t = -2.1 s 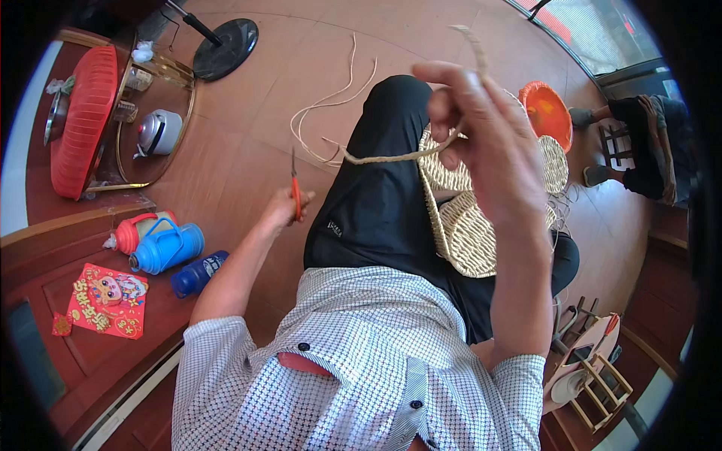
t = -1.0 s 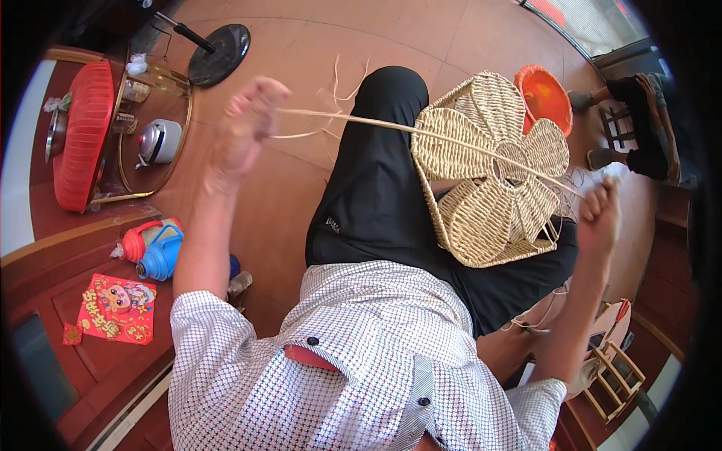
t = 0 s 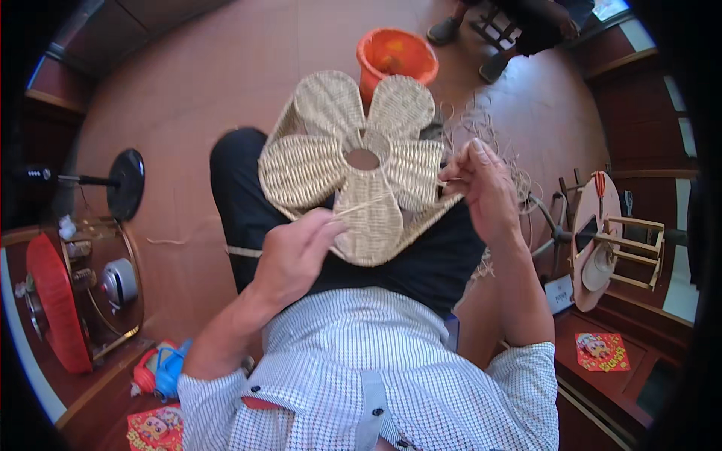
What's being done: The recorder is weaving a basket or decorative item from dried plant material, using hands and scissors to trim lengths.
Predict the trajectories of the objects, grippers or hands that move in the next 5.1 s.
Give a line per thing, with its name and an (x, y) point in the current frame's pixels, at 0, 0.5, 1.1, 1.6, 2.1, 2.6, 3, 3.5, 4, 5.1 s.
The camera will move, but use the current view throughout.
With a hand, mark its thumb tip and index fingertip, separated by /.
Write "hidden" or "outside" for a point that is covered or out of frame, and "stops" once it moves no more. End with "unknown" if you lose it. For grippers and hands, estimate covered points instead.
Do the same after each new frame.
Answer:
flower-shaped woven basket: (359, 167) (358, 165) (367, 167) (371, 168) (374, 173) (374, 173) (374, 173) (372, 183) (364, 183) (364, 184)
long twisted straw cord: (344, 212) (285, 219) hidden hidden (347, 306) (337, 293) (349, 308) (334, 252) (255, 304) (265, 301)
left hand: (339, 234)/(336, 225) (309, 221)/(311, 231) (272, 134)/(261, 137) (279, 118)/(271, 121) (334, 304)/(330, 301) (318, 298)/(308, 300) (333, 310)/(346, 280) (330, 253)/(337, 252) (336, 240)/(344, 239) (361, 254)/(357, 260)
right hand: (471, 142)/(455, 159) (408, 143)/(415, 153) (397, 205)/(374, 209) (408, 199)/(384, 201) (402, 297)/(402, 262) (376, 369)/(360, 349) (371, 337)/(364, 328) (377, 281)/(381, 257) (371, 259)/(374, 237) (373, 272)/(377, 245)

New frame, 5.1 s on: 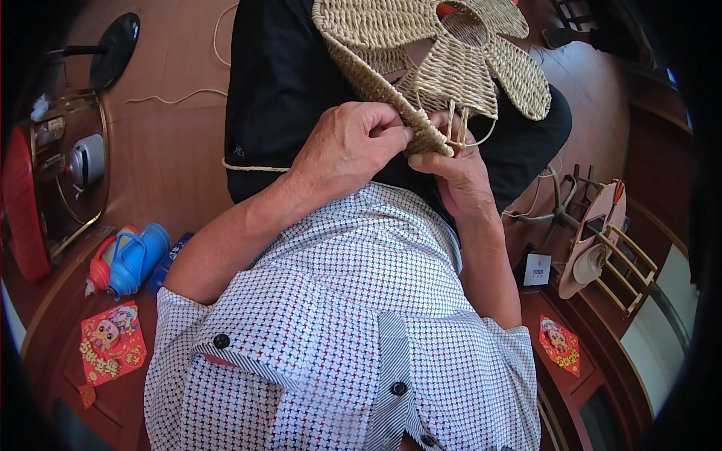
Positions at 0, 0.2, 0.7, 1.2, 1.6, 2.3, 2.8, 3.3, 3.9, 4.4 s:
flower-shaped woven basket: (438, 54) (439, 53) (443, 55) (446, 57) (455, 56) (457, 52) (463, 45) (460, 50) (452, 52) (452, 56)
long twisted straw cord: (257, 169) (261, 166) (266, 163) (262, 161) (277, 160) (233, 74) (252, 65) (430, 121) (416, 127) (331, 158)
left hand: (407, 133)/(393, 141) (409, 136)/(397, 138) (404, 134)/(403, 128) (388, 135)/(389, 117) (406, 117)/(422, 100) (429, 111)/(446, 91) (476, 104)/(479, 92) (406, 114)/(421, 105) (398, 123)/(416, 114) (417, 114)/(423, 106)
right hand: (412, 162)/(426, 131) (412, 162)/(427, 132) (410, 160)/(423, 130) (407, 157)/(412, 123) (406, 153)/(409, 122) (406, 156)/(415, 130) (428, 156)/(425, 114) (445, 147)/(426, 117) (420, 132)/(405, 108) (443, 157)/(445, 108)

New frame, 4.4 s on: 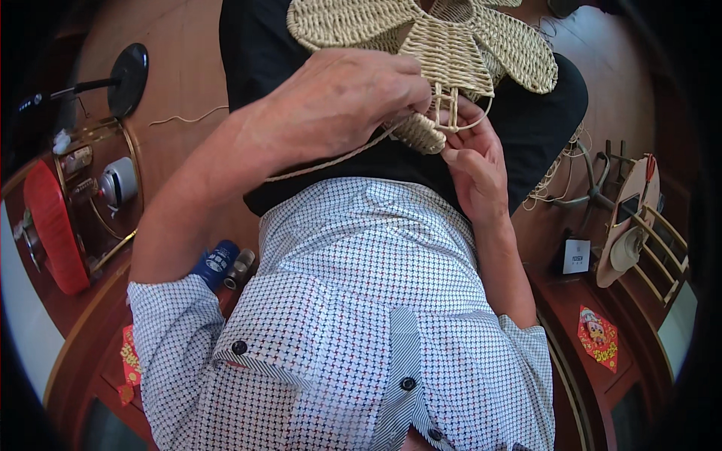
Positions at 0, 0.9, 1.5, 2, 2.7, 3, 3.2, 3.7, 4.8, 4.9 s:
flower-shaped woven basket: (438, 39) (456, 42) (458, 43) (464, 47) (437, 47) (427, 48) stops
long twisted straw cord: (327, 165) (318, 163) (320, 164) (323, 164) (369, 147) (273, 178) (271, 177) (273, 180) (263, 184) (262, 180)
left hand: (407, 108)/(413, 99) (402, 95)/(417, 93) (398, 101)/(409, 99) (405, 109)/(405, 95) (391, 96)/(397, 80) (392, 129)/(391, 112) (394, 127)/(395, 116) (400, 126)/(393, 117) (393, 127)/(384, 119) (393, 127)/(381, 119)
right hand: (448, 148)/(446, 95) (419, 128)/(437, 82) (416, 125)/(438, 84) (415, 118)/(447, 95) (416, 124)/(448, 96) (416, 123)/(446, 96) (415, 126)/(443, 96) (414, 133)/(441, 95) (426, 112)/(405, 101) (428, 106)/(410, 95)

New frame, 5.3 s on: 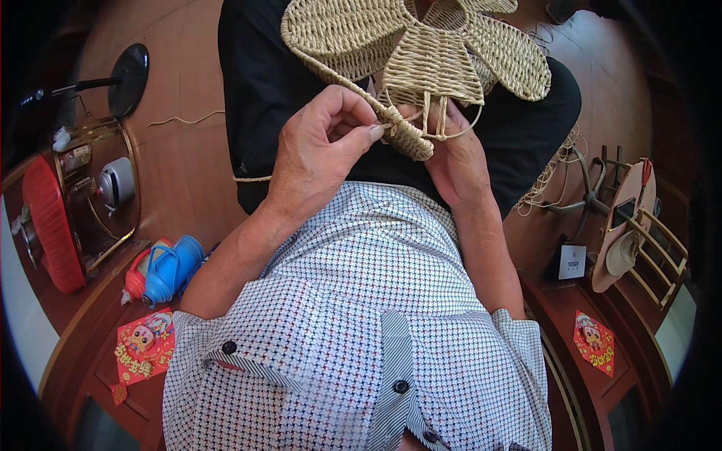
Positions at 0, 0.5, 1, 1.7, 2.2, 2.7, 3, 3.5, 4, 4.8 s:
flower-shaped woven basket: (423, 47) (426, 43) (427, 40) (432, 37) (434, 37) (436, 37) (435, 39) (436, 39) (437, 37) (427, 37)
long twisted straw cord: (253, 179) (254, 175) (412, 110) (266, 173) (273, 169) (207, 113) (421, 139) (455, 159) (443, 141) (369, 131)
left hand: (378, 129)/(370, 121) (377, 111)/(379, 102) (410, 113)/(406, 100) (417, 118)/(425, 106) (416, 145)/(442, 132) (412, 133)/(462, 112) (412, 136)/(461, 94) (405, 142)/(459, 101) (392, 102)/(437, 75) (345, 137)/(346, 132)
right hand: (437, 103)/(416, 92) (432, 100)/(415, 94) (437, 99)/(420, 95) (431, 123)/(420, 107) (432, 116)/(413, 96) (426, 120)/(409, 99) (429, 134)/(411, 112) (436, 155)/(430, 147) (430, 138)/(423, 130) (437, 145)/(435, 137)

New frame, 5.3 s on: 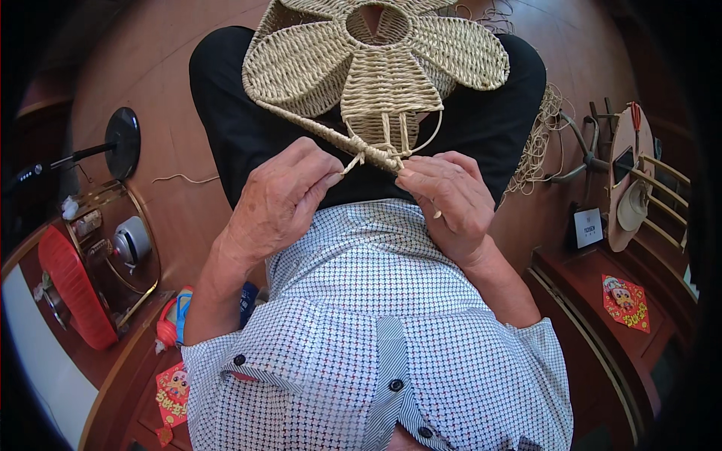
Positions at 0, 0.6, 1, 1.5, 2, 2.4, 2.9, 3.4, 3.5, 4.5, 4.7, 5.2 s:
long twisted straw cord: (352, 165) (346, 163) (252, 198) (255, 195) (267, 194) (264, 194) (261, 194) (273, 192) (273, 195) (271, 193) (274, 189) (284, 186)
left hand: (332, 176)/(332, 168) (362, 162)/(365, 135) (378, 169)/(376, 146) (385, 166)/(384, 151) (386, 149)/(386, 141) (384, 155)/(382, 145) (382, 158)/(387, 149) (391, 156)/(389, 150) (390, 157)/(385, 152) (388, 159)/(390, 149) (391, 162)/(396, 148) (401, 154)/(404, 147)
right hand: (408, 182)/(408, 172) (406, 182)/(407, 173) (407, 186)/(407, 176) (409, 171)/(408, 160) (429, 151)/(435, 135) (410, 156)/(397, 130) (418, 167)/(405, 152) (430, 149)/(446, 137) (439, 151)/(446, 144) (421, 163)/(429, 149) (425, 159)/(443, 147) (436, 141)/(441, 129)

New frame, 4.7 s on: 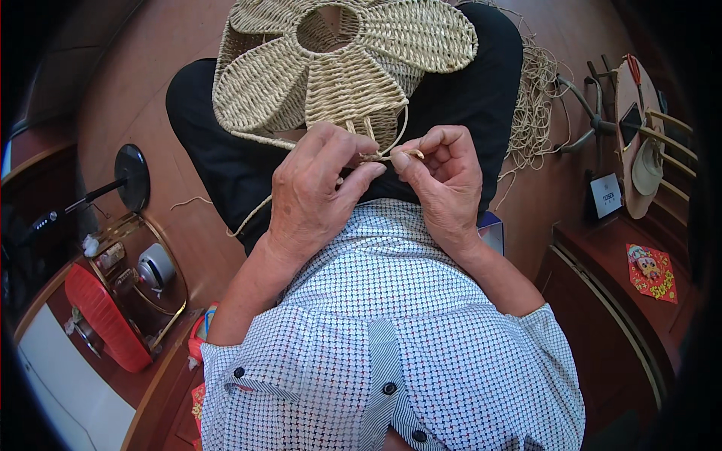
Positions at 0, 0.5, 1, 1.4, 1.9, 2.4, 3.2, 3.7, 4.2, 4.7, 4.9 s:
long twisted straw cord: (255, 211) (264, 207) (263, 208) (262, 209) (256, 213) (260, 203) (242, 223) (249, 215) (251, 217) stops
left hand: (366, 164)/(367, 150) (376, 154)/(375, 147) (375, 157)/(376, 144) (375, 162)/(380, 149) (363, 147)/(365, 139) (368, 134)/(371, 120) (335, 145)/(338, 130) (345, 136)/(342, 115) (342, 136)/(324, 107) (344, 146)/(329, 106) (348, 150)/(329, 91)
right hand: (400, 155)/(419, 139) (408, 134)/(413, 120) (387, 163)/(378, 160) (403, 163)/(413, 163) (390, 153)/(391, 136) (383, 145)/(384, 130) (383, 144)/(370, 142) (381, 143)/(374, 124) (368, 141)/(369, 124) (366, 138)/(365, 142) (366, 140)/(365, 145)

